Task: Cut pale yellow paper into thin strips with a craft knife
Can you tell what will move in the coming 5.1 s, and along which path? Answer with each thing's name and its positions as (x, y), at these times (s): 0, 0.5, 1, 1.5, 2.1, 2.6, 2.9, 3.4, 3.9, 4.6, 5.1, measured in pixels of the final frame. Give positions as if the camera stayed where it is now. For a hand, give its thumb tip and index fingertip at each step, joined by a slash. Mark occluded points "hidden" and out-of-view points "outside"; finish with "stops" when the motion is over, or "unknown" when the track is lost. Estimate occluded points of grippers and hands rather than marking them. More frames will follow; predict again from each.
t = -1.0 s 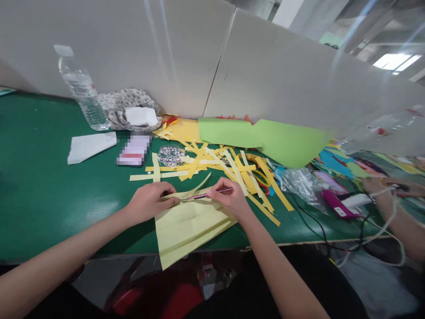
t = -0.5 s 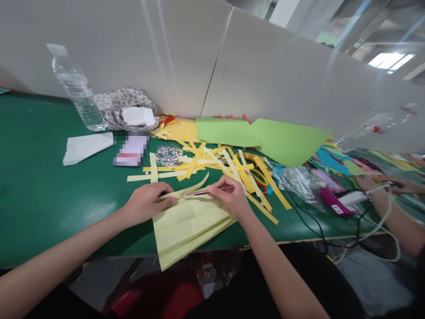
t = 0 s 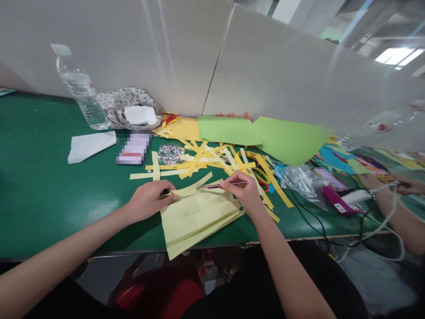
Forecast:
pleated pale yellow paper sheet: (196, 218) (196, 210) (194, 223) (199, 235) (196, 235) (197, 235) (196, 225) (199, 223) (198, 227) stops
pink craft knife: (222, 185) (242, 171) (215, 203) (209, 208) (207, 207) (206, 208) (222, 185) (248, 194) (204, 192) (201, 192) (209, 188)
pale yellow paper strip: (194, 186) (187, 180) (190, 187) (193, 191) (192, 192) (194, 191) (191, 193) (192, 194) (188, 197) (190, 195) (192, 192)
left hand: (179, 195)/(173, 195) (177, 186)/(174, 190) (184, 192)/(182, 195) (185, 197)/(184, 204) (183, 197)/(183, 202) (183, 198)/(182, 203) (182, 189)/(182, 185) (165, 213)/(160, 213) (166, 204)/(162, 208) stops
right hand: (219, 181)/(226, 185) (239, 167)/(245, 170) (200, 196)/(190, 196) (190, 204)/(183, 203) (189, 206)/(182, 207) (187, 209)/(183, 210) (220, 179)/(213, 168) (262, 174)/(230, 180) (188, 191)/(194, 196) (187, 191)/(194, 195) (196, 186)/(202, 191)

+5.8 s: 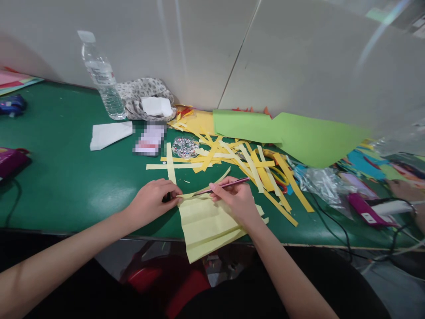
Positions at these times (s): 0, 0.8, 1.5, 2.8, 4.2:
pleated pale yellow paper sheet: (212, 223) (212, 223) (212, 224) (212, 223) (211, 210)
pink craft knife: (223, 185) (221, 186) (220, 187) (217, 188) (253, 185)
pale yellow paper strip: (207, 188) (207, 188) (204, 190) (200, 190) (201, 177)
left hand: (182, 197)/(179, 200) (181, 197)/(179, 200) (178, 198)/(178, 196) (174, 199)/(176, 196) (186, 186)/(179, 192)
right hand: (210, 184)/(215, 189) (206, 186)/(212, 190) (205, 187)/(211, 192) (200, 187)/(207, 192) (234, 176)/(230, 173)

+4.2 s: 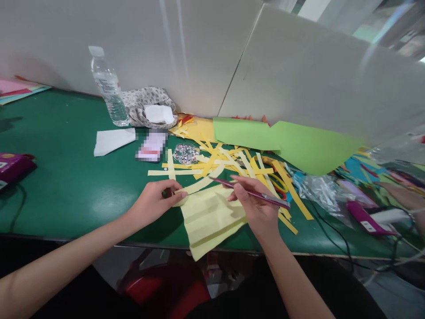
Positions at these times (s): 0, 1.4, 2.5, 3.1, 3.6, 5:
pleated pale yellow paper sheet: (211, 217) (215, 186) (216, 186) (216, 192) (218, 190) (218, 183)
pink craft knife: (252, 193) (220, 206) (219, 207) (253, 190) (212, 215) (227, 211)
pale yellow paper strip: (201, 184) (197, 181) (192, 183) (198, 185) (199, 184) (196, 188)
left hand: (187, 193)/(180, 199) (199, 202)/(187, 208) (199, 214)/(187, 199) (195, 208)/(186, 199) (196, 206)/(191, 197) (200, 213)/(188, 213)
right hand: (234, 185)/(230, 181) (199, 205)/(209, 209) (201, 206)/(208, 211) (230, 188)/(240, 190) (202, 215)/(195, 220) (206, 203)/(220, 211)

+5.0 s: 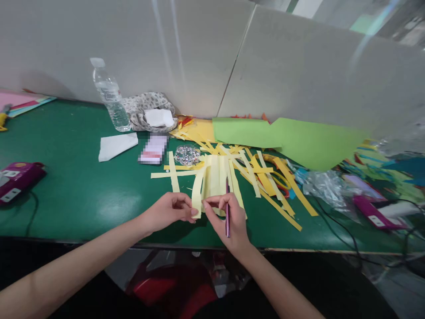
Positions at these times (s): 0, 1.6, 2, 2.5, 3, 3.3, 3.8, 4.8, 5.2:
pleated pale yellow paper sheet: (218, 182) (185, 211) (202, 210) (200, 190) (201, 193) (202, 193) (203, 189) (206, 187) (207, 187)
pink craft knife: (228, 209) (230, 199) (233, 201) (220, 195) (233, 191) (235, 192) (252, 202) (220, 195) (219, 196)
pale yellow paper strip: (197, 188) hidden (189, 162) stops
left hand: (201, 212)/(190, 212) (170, 186)/(171, 181) (178, 194)/(170, 198) (183, 205)/(184, 197) (187, 211)/(189, 197) (185, 210)/(188, 198) (182, 207)/(181, 201) (177, 207)/(178, 205) (177, 207)/(171, 208)
right hand: (207, 202)/(221, 209) (232, 201)/(228, 207) (221, 211)/(226, 207) (208, 201)/(208, 193) (228, 201)/(221, 197) (232, 197)/(223, 197) (242, 187)/(235, 180) (201, 195)/(210, 200) (197, 199)/(207, 203)

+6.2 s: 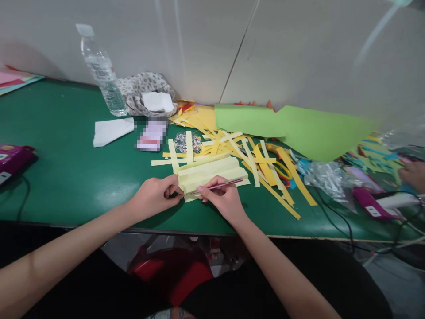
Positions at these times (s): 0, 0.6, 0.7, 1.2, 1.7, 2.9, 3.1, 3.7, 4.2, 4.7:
right hand: (197, 188)/(205, 191) (196, 189)/(205, 191) (197, 188)/(206, 191) (198, 187)/(206, 192) (197, 187)/(206, 192) (199, 187)/(209, 190) (198, 188)/(208, 191) (200, 186)/(210, 190) (204, 182)/(213, 189) (204, 183)/(213, 189)

